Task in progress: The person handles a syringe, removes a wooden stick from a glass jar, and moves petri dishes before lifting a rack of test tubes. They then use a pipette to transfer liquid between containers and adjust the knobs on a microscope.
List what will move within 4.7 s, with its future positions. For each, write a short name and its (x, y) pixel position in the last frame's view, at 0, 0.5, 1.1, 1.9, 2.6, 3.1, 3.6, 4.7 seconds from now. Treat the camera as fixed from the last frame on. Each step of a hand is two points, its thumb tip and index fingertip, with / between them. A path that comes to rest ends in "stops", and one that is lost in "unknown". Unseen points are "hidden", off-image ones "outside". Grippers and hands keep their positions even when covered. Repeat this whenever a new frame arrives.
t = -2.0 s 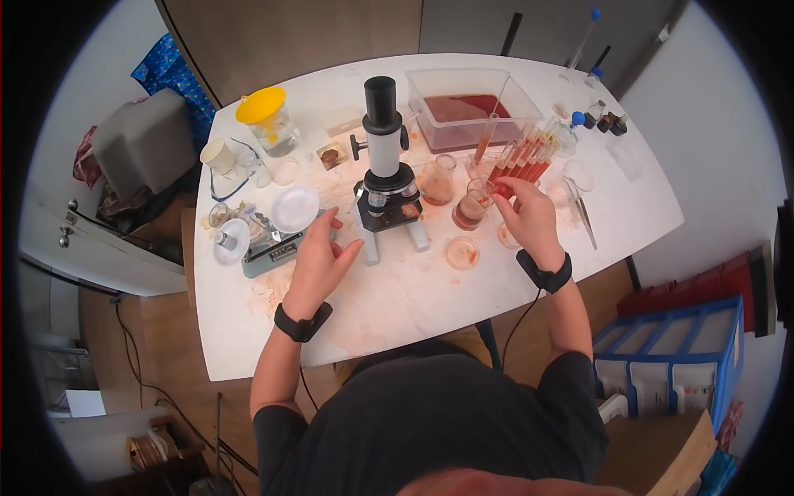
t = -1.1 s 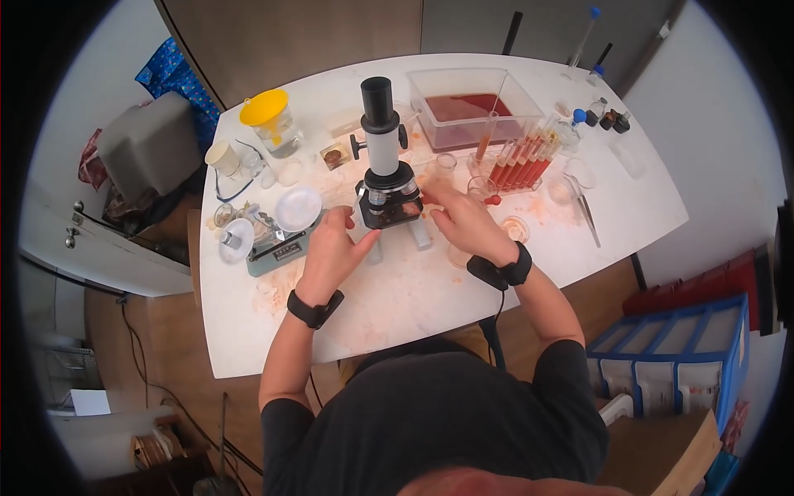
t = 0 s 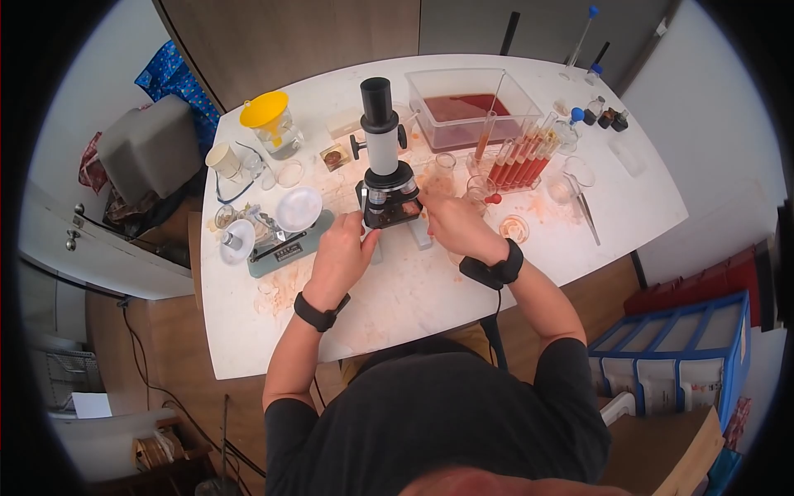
left hand: (375, 233)/(362, 219) (353, 260)/(345, 265) (344, 286)/(340, 291) (350, 136)/(356, 145) (355, 159)/(352, 137) (354, 149)/(352, 133) (355, 154)/(351, 138) (380, 214)/(375, 177)
right hand: (433, 212)/(420, 199) (400, 114)/(406, 142) (392, 133)/(395, 139) (401, 149)/(403, 131) (395, 130)/(395, 127) (397, 149)/(399, 129) (399, 138)/(397, 127) (402, 199)/(397, 171)

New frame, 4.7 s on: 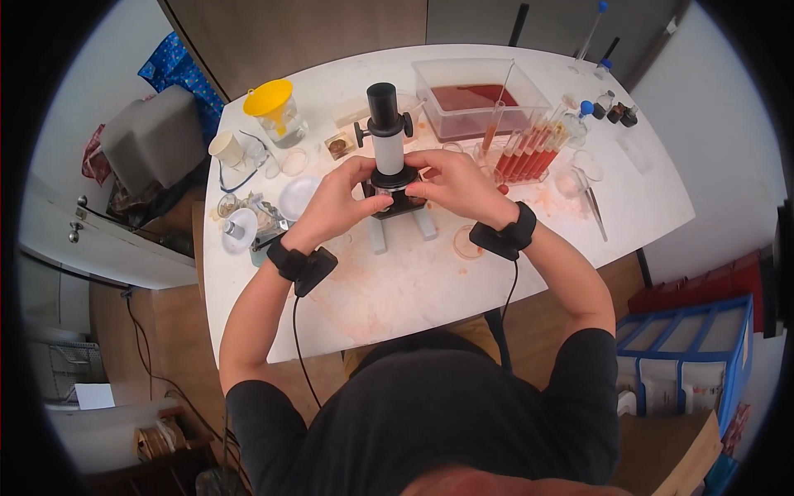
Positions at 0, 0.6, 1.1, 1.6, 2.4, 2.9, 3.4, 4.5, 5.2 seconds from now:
small metal calibration weight: (233, 229) (233, 229) (233, 229) (233, 229) (233, 229) (233, 229) (233, 229) (233, 229) (178, 225)
left hand: (384, 203)/(379, 166) (387, 200)/(379, 168) (385, 198)/(378, 169) (389, 200)/(376, 169) (388, 198)/(378, 170) (319, 236)/(323, 200) (263, 305)/(266, 319) (229, 249)/(219, 217) (184, 231)/(180, 217)
right hand: (407, 189)/(402, 160) (412, 189)/(405, 163) (413, 188)/(406, 167) (415, 187)/(410, 169) (415, 187)/(409, 170) (470, 208)/(461, 181) (524, 258)/(520, 246) (504, 255)/(497, 247) (505, 259)/(497, 253)

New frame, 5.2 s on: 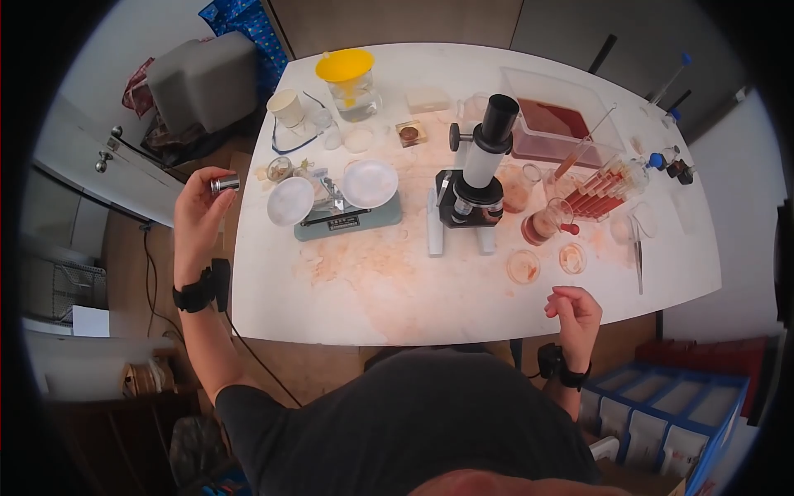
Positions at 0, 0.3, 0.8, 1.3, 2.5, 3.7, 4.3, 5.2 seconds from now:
small metal calibration weight: (225, 184) (247, 160) (326, 155) (329, 160) stops
glass jar of dried plants: (279, 170) (279, 170) (279, 170) (279, 170) (260, 149) (356, 225) (465, 325) (468, 321)
left hand: (230, 190)/(228, 174) (246, 169)/(245, 154) (322, 159)/(324, 150) (326, 162)/(325, 156) (255, 168)/(265, 146) (349, 251)/(366, 195) (448, 337)/(487, 307) (460, 335)/(483, 303)
right hand: (559, 297)/(552, 289) (556, 301)/(552, 293) (569, 313)/(566, 305) (586, 298)/(583, 292) (566, 293)/(563, 288) (533, 325)/(530, 315) (491, 356)/(493, 343) (483, 329)/(485, 320)

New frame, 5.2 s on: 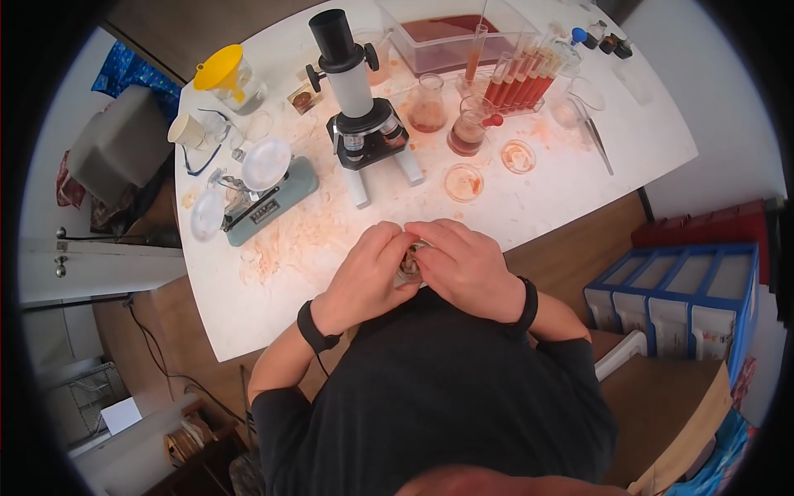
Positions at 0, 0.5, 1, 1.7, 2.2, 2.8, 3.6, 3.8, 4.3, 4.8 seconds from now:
yellow dried flower stem: hidden (422, 239) (412, 238) (404, 243) (400, 244) (390, 239) (390, 240) (380, 236) (354, 219) (334, 207)
left hand: (411, 278)/(417, 235) (407, 271)/(409, 226) (392, 262)/(388, 238) (378, 256)/(376, 249) (373, 252)/(373, 247) (365, 246)/(367, 242) (368, 250)/(370, 246) (361, 244)/(364, 245) (330, 230)/(344, 241) (312, 225)/(329, 218)
right hand: (429, 263)/(424, 253) (439, 229)/(433, 228) (432, 225)/(420, 228) (430, 230)/(418, 224) (426, 250)/(421, 239) (424, 253)/(418, 241) (417, 250)/(420, 237) (423, 246)/(426, 237) (430, 237)/(428, 229) (433, 237)/(428, 230)

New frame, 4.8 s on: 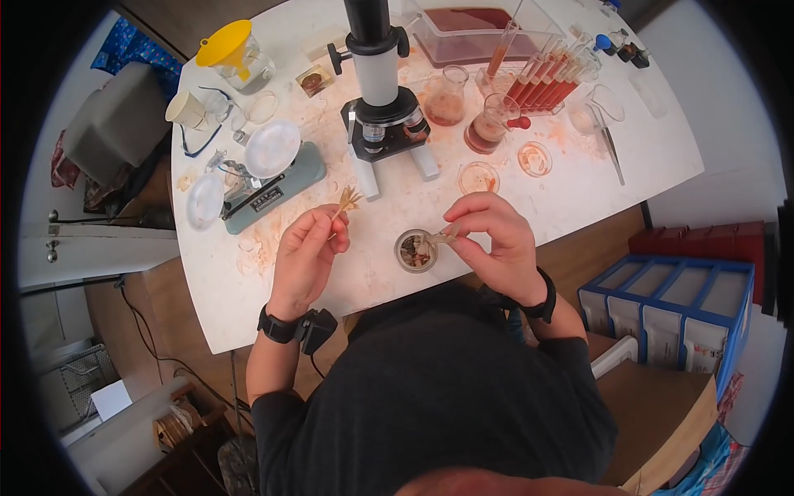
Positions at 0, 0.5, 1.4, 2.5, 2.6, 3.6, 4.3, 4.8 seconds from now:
glass jar of dried plants: (416, 250) (416, 250) (416, 250) (420, 250) (422, 250) (142, 244) (177, 160) (179, 151)
yellow dried flower stem: (346, 201) (381, 228) (407, 250) (418, 246) hidden hidden hidden hidden
grey-brown dried plant sprig: (439, 237) (418, 257) (418, 268) hidden hidden hidden hidden hidden
left hand: (321, 219)/(340, 212) (354, 240)/(361, 244) (375, 256)/(376, 247) (396, 266)/(405, 256) (401, 268)/(409, 255) (183, 255)/(155, 207) (190, 165)/(185, 143) (196, 155)/(182, 135)
right hand: (453, 241)/(450, 234) (431, 265)/(421, 248) (431, 279)/(426, 262) (447, 278)/(446, 261) (450, 278)/(450, 261) (478, 261)/(479, 249) (523, 260)/(525, 248) (518, 259)/(520, 248)

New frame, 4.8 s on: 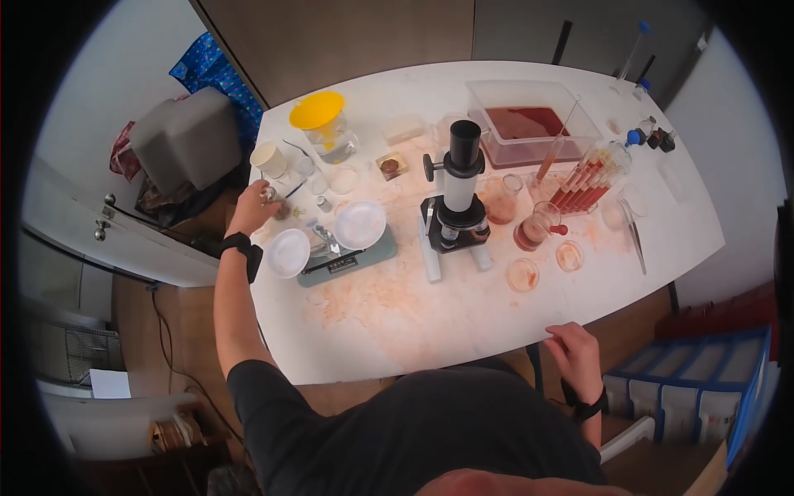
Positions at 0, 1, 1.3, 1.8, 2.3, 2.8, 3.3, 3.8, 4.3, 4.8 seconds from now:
stained glass petri dish: (568, 255) (568, 255) (568, 255) (585, 249) (582, 259) (567, 272) (549, 272) (551, 279) (583, 270) (583, 270)
left hand: (275, 206)/(264, 183) (237, 196)/(218, 173) (201, 239)/(188, 211) (331, 323)/(340, 296) (353, 336)/(362, 311) (362, 339)/(372, 315) (392, 348)/(403, 325) (401, 350)/(413, 329) stops
right hand: (547, 340)/(550, 331) (574, 327)/(578, 318) (581, 284)/(589, 262) (579, 266)/(591, 225) (590, 276)/(582, 233) (568, 292)/(566, 243) (550, 297)/(556, 248) (552, 300)/(554, 252) (578, 283)/(592, 249) (582, 286)/(592, 250)

